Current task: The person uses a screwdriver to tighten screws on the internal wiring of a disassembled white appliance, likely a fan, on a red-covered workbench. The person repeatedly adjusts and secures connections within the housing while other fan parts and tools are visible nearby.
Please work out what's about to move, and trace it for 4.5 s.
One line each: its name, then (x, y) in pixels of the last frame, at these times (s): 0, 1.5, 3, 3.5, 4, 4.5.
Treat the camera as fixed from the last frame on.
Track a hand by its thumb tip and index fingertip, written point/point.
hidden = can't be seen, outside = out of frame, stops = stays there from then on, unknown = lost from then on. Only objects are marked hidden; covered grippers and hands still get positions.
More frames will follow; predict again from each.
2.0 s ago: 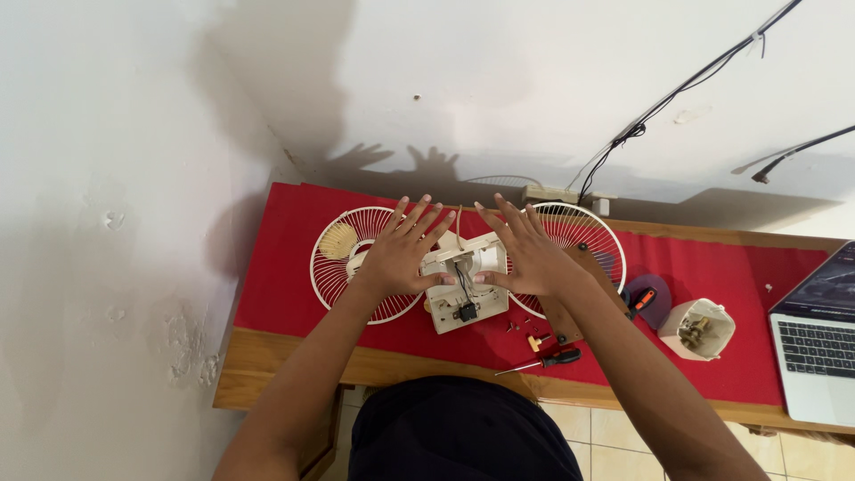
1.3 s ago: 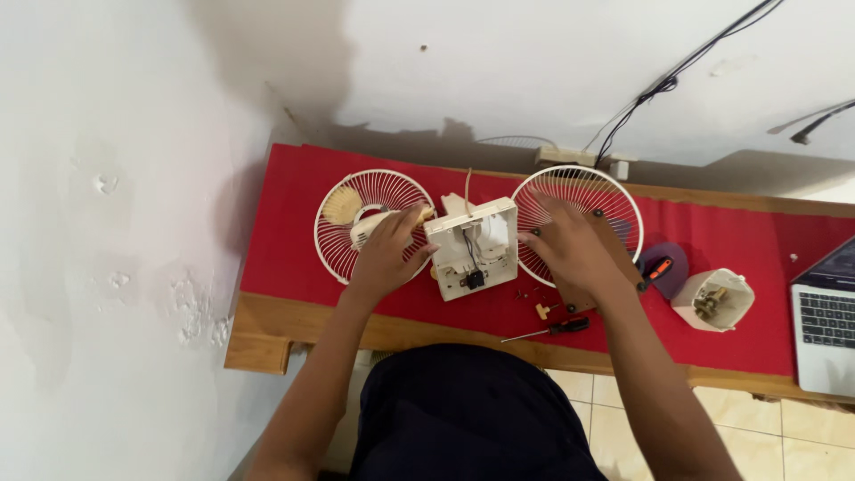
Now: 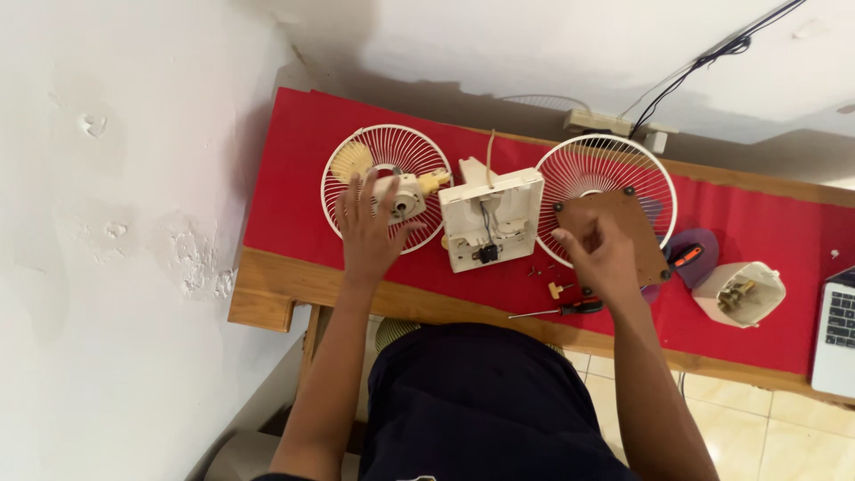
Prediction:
white plastic fan base housing: (490, 220) (502, 219) (504, 178) (511, 181) (508, 182) (513, 187)
black wired fan switch: (488, 253) (488, 253) (499, 219) (492, 220) (503, 216) (493, 230)
left hand: (421, 225)/(392, 180) (445, 251)/(417, 204) (459, 200)/(460, 180) (459, 200)/(462, 182) (451, 202)/(456, 184) (457, 209)/(460, 188)
right hand: (555, 235)/(585, 239) (538, 205)/(541, 207) (496, 233)/(499, 201) (485, 230)/(499, 209) (498, 229)/(505, 211) (483, 244)/(495, 216)

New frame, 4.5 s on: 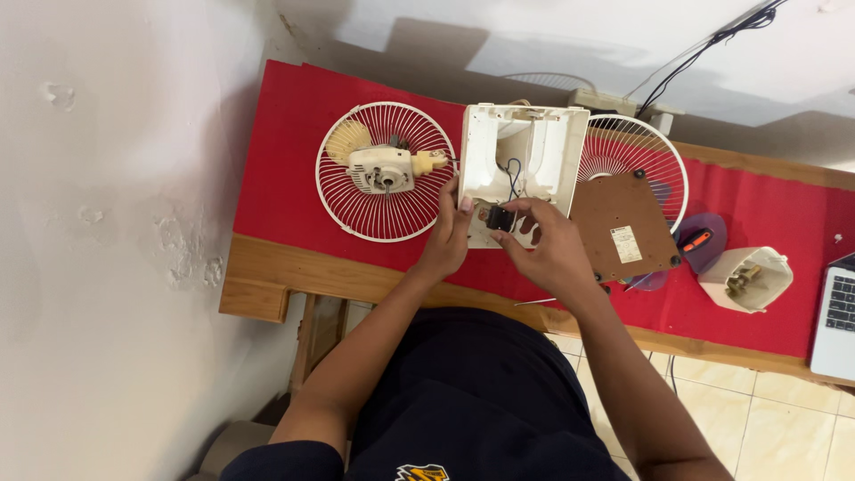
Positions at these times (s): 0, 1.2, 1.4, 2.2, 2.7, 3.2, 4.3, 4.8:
white plastic fan base housing: (521, 172) (525, 183) (527, 184) (512, 169) (517, 173) (511, 167) (511, 163) (509, 160)
left hand: (466, 199)/(467, 175) (468, 207)/(471, 187) (470, 209)/(473, 189) (461, 204)/(464, 187) (493, 217)/(478, 187) (492, 211)/(476, 184) stops
right hand: (495, 236)/(507, 206) (494, 245)/(510, 223) (489, 241)/(509, 221) (485, 234)/(504, 220) (492, 231)/(504, 216) (541, 229)/(534, 215) (505, 240)/(510, 219) (505, 238)/(507, 221)

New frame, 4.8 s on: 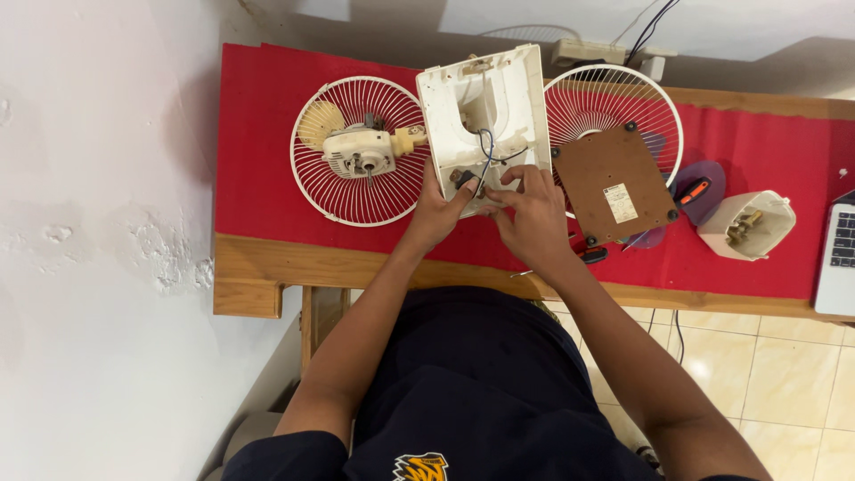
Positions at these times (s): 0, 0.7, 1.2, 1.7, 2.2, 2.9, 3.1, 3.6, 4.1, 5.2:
black and orange screwdriver: (584, 257) (584, 257) (584, 257) (584, 257) (584, 257) (584, 257) (584, 257) (584, 257) (584, 257) (565, 257)
small metal screw: hidden (537, 224) (537, 224) (530, 223) (505, 203) (482, 190) (482, 190) (482, 190) hidden hidden
right hand: (487, 211)/(487, 193) (588, 185)/(586, 172) (540, 235)/(550, 220) (532, 223)/(535, 221) (513, 211)/(517, 193) (497, 192)/(500, 181) (496, 195)/(496, 181) (496, 189)/(495, 172) (491, 194)/(492, 189) (589, 252)/(602, 258)

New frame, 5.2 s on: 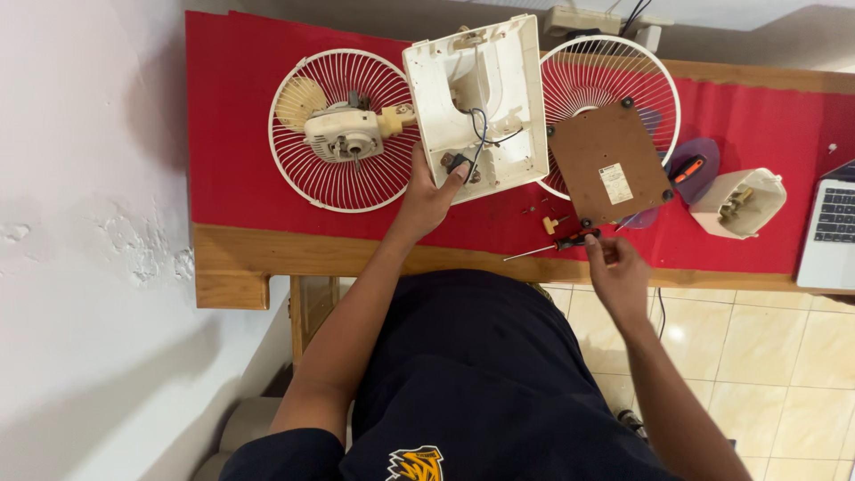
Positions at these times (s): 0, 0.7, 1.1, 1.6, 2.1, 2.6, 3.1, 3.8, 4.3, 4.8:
black wired fan switch: (458, 166) (448, 162) (446, 164) (441, 162) (442, 161) (440, 161) (442, 167) stops
black and orange screwdriver: (562, 244) (584, 257) (542, 183) (541, 180) (573, 174) (535, 179) (518, 190) (495, 202) (492, 210) (493, 215)
left hand: (463, 167)/(445, 138) (453, 163)/(401, 103) (456, 170)/(444, 120) (451, 165)/(436, 110) stops
right hand: (583, 238)/(596, 242) (588, 248)/(599, 230) (529, 157)/(547, 157) (526, 161)/(546, 157) (568, 174)/(619, 156) (526, 178)/(571, 162) (508, 197)/(547, 177) (507, 211)/(514, 201) (497, 228)/(509, 217) (488, 235)/(529, 219)

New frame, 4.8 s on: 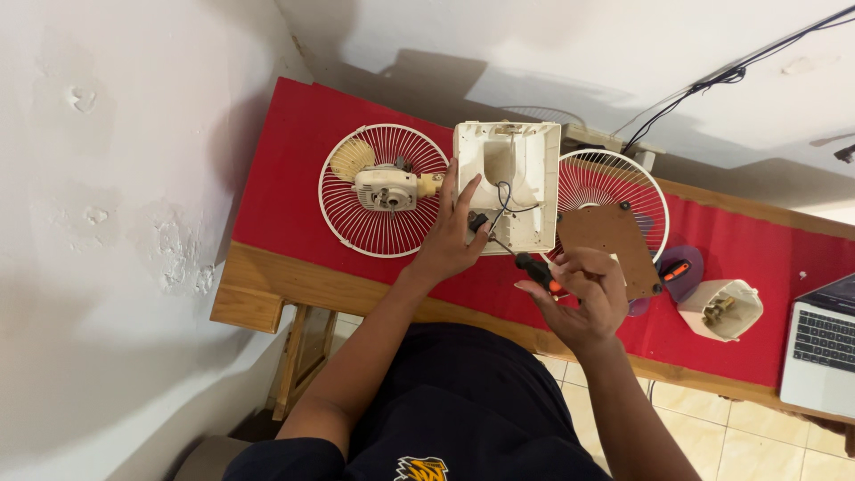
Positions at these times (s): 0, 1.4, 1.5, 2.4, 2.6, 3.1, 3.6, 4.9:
right hand: (517, 282)/(558, 271) (527, 272)/(550, 251) (529, 276)/(551, 251) (525, 278)/(572, 257) (538, 275)/(556, 251) (536, 267)/(564, 250) (535, 271)/(574, 257) (554, 263)/(560, 253)

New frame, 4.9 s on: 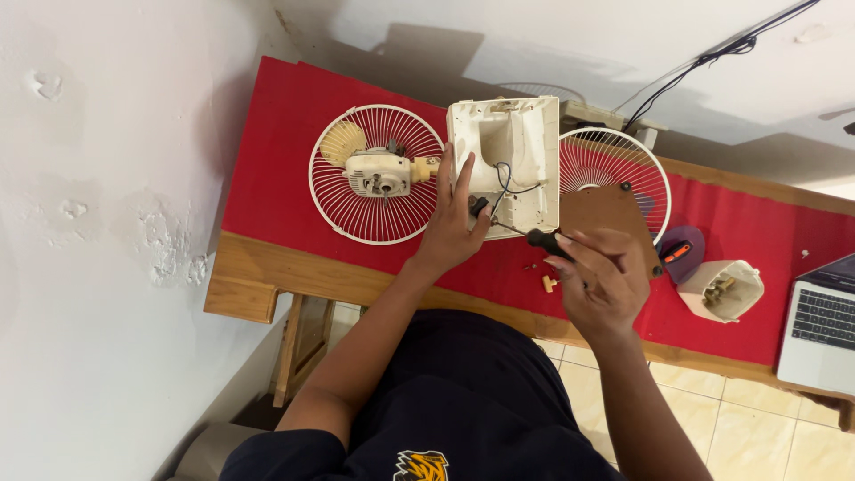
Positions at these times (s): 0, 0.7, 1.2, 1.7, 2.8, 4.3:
black and orange screwdriver: (540, 239) (539, 236) (539, 233) (542, 233) (539, 239) (546, 222)
right hand: (556, 252)/(563, 241) (564, 255)/(565, 232) (561, 245)/(563, 229) (549, 244)/(567, 220) (544, 254)/(567, 221) (564, 225)/(579, 200)

